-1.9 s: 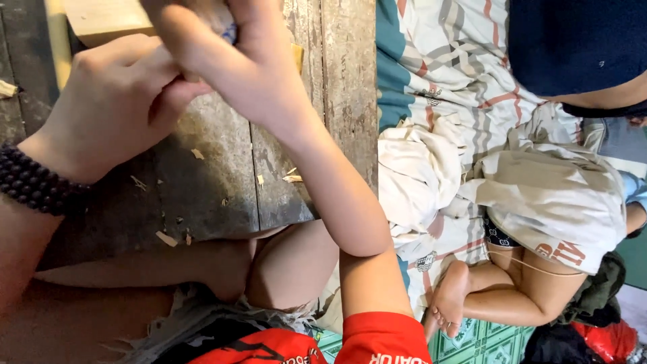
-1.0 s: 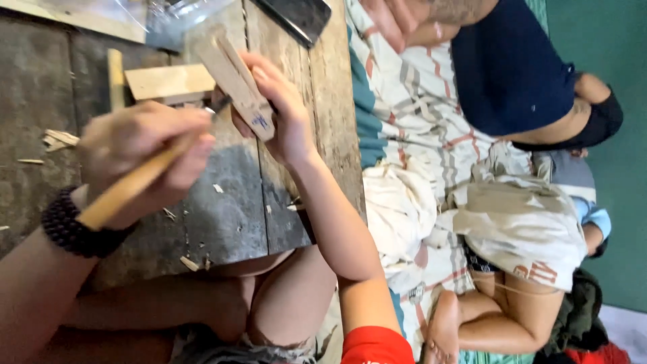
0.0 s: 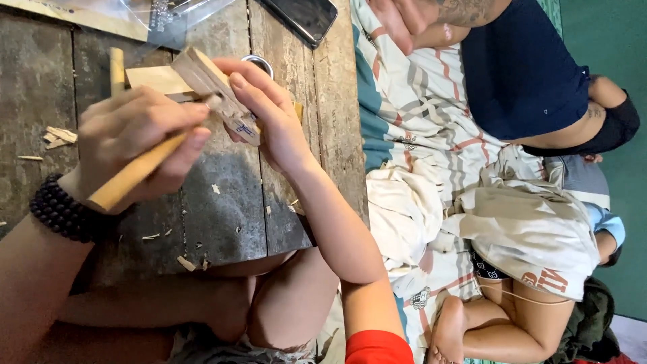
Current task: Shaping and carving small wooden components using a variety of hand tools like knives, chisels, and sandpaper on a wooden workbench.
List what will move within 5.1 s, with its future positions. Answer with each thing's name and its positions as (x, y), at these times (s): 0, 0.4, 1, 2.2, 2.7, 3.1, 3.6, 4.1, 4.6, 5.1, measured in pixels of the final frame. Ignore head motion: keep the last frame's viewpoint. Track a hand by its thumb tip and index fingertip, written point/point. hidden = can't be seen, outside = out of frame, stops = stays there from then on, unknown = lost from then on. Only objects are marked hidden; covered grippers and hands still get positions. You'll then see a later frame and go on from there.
wooden-handled carving chisel: (152, 160) (160, 162) (115, 115) (103, 116) (118, 95) (151, 110) (90, 96) (149, 116) (71, 97) (140, 125)
small carved wood block with blue writing: (219, 96) (219, 90) (217, 91) (207, 104) (204, 100) (204, 95) (214, 101) (208, 105) stops
left hand: (201, 121)/(199, 119) (200, 117)/(198, 114) (161, 103)/(155, 90) (175, 106)/(174, 95) (166, 82)/(163, 81) (152, 78)/(149, 66) (161, 87)/(157, 80) (181, 86)/(180, 91) (149, 70)/(142, 77) (184, 98)/(180, 100)
right hand: (239, 86)/(212, 67) (239, 75)/(214, 64) (236, 76)/(210, 64) (220, 83)/(194, 80) (219, 81)/(194, 92) (223, 77)/(199, 87) (229, 79)/(204, 88) (217, 83)/(201, 112) (228, 82)/(207, 108) (219, 86)/(206, 116)

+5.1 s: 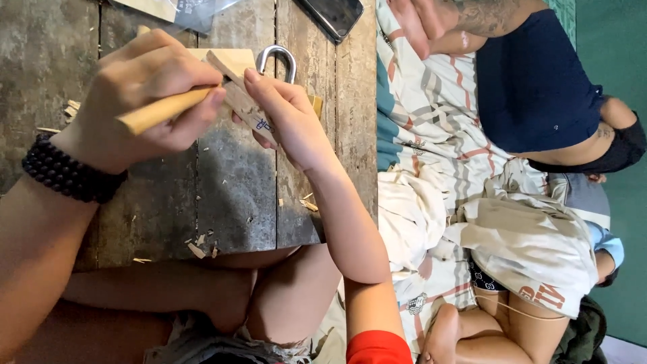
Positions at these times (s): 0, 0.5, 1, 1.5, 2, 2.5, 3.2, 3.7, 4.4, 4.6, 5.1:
wooden-handled carving chisel: (170, 107) (138, 63) (86, 66) (140, 76) (172, 109) (120, 80) (187, 117) (183, 126) (144, 82) (142, 105) (165, 112)
small carved wood block with blue writing: (241, 96) (242, 88) (228, 63) (234, 61) (242, 59) (252, 69) (252, 66) (251, 68) (246, 70) stops
left hand: (215, 84)/(212, 86) (165, 26)/(167, 40) (159, 40)/(148, 37) (202, 67)/(198, 61) (216, 77)/(217, 75) (187, 47)/(183, 54) (225, 86)/(225, 85) (222, 90)/(225, 87) (200, 63)/(192, 56) (208, 79)/(204, 82) (220, 90)/(221, 87)
right hand: (254, 75)/(234, 104) (262, 71)/(239, 93) (226, 88)/(240, 44) (230, 85)/(246, 43) (231, 79)/(251, 32) (236, 83)/(249, 46) (238, 87)/(251, 51) (240, 93)/(247, 49) (234, 90)/(247, 46) (238, 89)/(249, 48) (238, 97)/(244, 52)

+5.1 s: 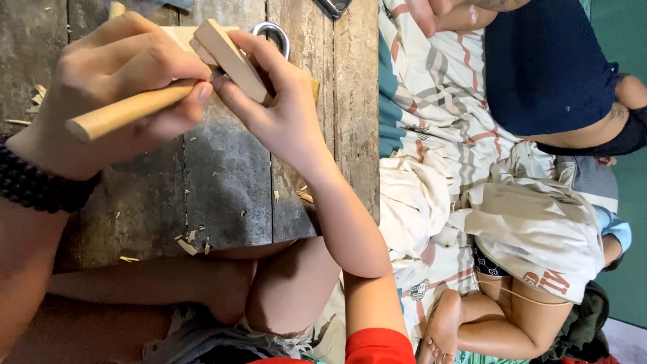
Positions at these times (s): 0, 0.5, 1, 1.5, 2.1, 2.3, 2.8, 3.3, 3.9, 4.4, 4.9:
wooden-handled carving chisel: (139, 106) (143, 105) (155, 100) (170, 100) (117, 99) (130, 102) (117, 88) (129, 100) (108, 99) (120, 104) (148, 100)
small carved wood block with blue writing: (233, 61) (233, 63) (231, 68) (230, 64) (230, 67) (229, 73) (224, 73) (217, 76) (222, 75) (217, 81) (223, 82)
left hand: (201, 81)/(201, 78) (201, 81)/(201, 78) (201, 78)/(203, 77) (203, 65)/(201, 70) (186, 75)/(187, 75) (187, 75)/(190, 79) (184, 70)/(181, 72) (187, 81)/(183, 80) (178, 85)/(180, 82) (181, 85)/(180, 85) (184, 66)/(174, 74)
right hand: (223, 88)/(226, 37) (225, 89)/(230, 40) (226, 92)/(230, 43) (223, 90)/(228, 38) (220, 94)/(228, 46) (218, 97)/(225, 47) (215, 97)/(222, 48) (211, 102)/(213, 55) (209, 100)/(216, 53) (210, 107)/(209, 59) (213, 110)/(206, 59)

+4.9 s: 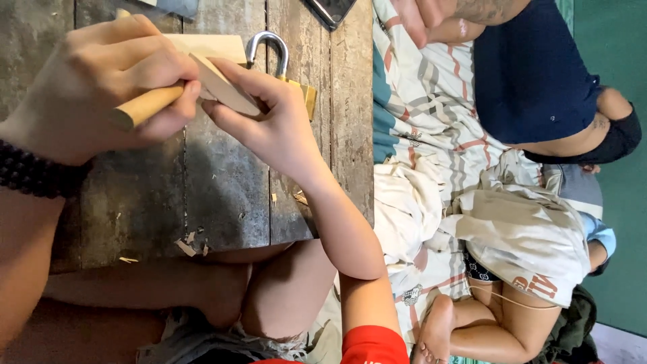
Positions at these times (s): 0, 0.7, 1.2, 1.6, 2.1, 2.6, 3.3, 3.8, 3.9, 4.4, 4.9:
wooden-handled carving chisel: (152, 102) (114, 114) (116, 113) (72, 73) (103, 103) (104, 104) (157, 116) (112, 81) (104, 95) (111, 121) (157, 121)
small carved wood block with blue writing: (226, 86) (227, 78) (226, 83) (221, 83) (216, 83) (218, 85) (219, 79) (222, 74) (220, 75) (232, 73) (219, 77)
left hand: (188, 70)/(178, 77) (188, 86)/(184, 90) (186, 83)/(182, 87) (139, 45)/(140, 56) (186, 102)/(183, 96) (181, 104)/(181, 100) (203, 95)/(202, 95) (177, 65)/(166, 59) (172, 66)/(160, 63) (201, 104)/(191, 105) (205, 96)/(209, 95)
right hand: (216, 113)/(210, 63) (219, 106)/(217, 49) (214, 110)/(210, 55) (214, 116)/(209, 55) (211, 120)/(202, 60) (214, 120)/(208, 62) (216, 109)/(219, 53) (220, 105)/(223, 48) (220, 105)/(220, 46) (226, 105)/(226, 40) (224, 105)/(223, 40)

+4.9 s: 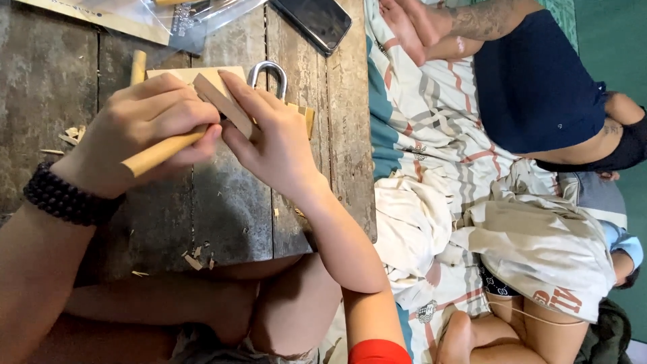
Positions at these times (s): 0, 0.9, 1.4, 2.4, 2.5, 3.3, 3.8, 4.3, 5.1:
wooden-handled carving chisel: (170, 147) (167, 138) (167, 137) (164, 136) (165, 134) (163, 141) (180, 145) (190, 147) (176, 122)
small carved wood block with blue writing: (224, 105) (233, 96) (238, 96) (235, 95) (235, 95) (233, 98) (229, 98) (230, 101) (233, 138)
left hand: (212, 123)/(214, 121) (210, 120)/(209, 117) (211, 116)/(212, 114) (206, 126)/(212, 118) (207, 125)/(213, 115) (210, 130)/(214, 123) (219, 127)/(215, 120) (223, 120)/(210, 121) (211, 132)/(205, 139)
right hand: (229, 130)/(227, 74) (231, 126)/(228, 72) (233, 125)/(231, 73) (231, 124)/(232, 70) (231, 124)/(231, 70) (227, 129)/(228, 71) (228, 131)/(228, 70) (231, 131)/(230, 76) (225, 157)/(205, 115)

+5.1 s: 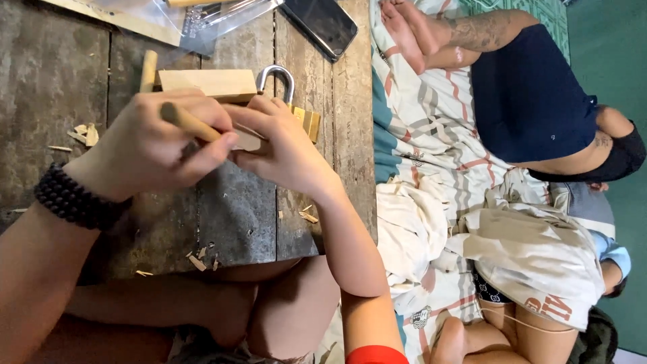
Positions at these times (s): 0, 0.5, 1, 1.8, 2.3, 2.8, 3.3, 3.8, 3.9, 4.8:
wooden-handled carving chisel: (192, 122) (220, 120) (228, 133) (249, 118) (246, 120) (248, 118) (218, 86) (178, 65) (177, 66) (190, 111)
small carved wood block with blue writing: (246, 140) (249, 140) (256, 141) (261, 139) (253, 141) (255, 142) (245, 135) (223, 113) (219, 107) (259, 133)
brass padlock: (294, 110) (294, 110) (292, 104) (291, 80) (262, 92) (258, 77) (320, 80) (299, 97) (299, 97) (307, 82)
left hand: (225, 134)/(220, 140) (240, 141)/(225, 136) (243, 145)/(219, 147) (248, 141)/(220, 139) (244, 143)/(228, 136) (242, 144)/(233, 140) (237, 115)/(228, 124) (186, 60)/(200, 97) (194, 71)/(204, 105) (237, 133)/(234, 131)
right hand: (236, 158)/(219, 116) (254, 166)/(240, 128) (275, 121)/(306, 111) (273, 58)/(303, 28) (234, 93)/(266, 77) (243, 87)/(276, 78) (306, 78)/(308, 77) (291, 102)/(297, 107) (291, 101)/(300, 110) (293, 110)/(281, 81)

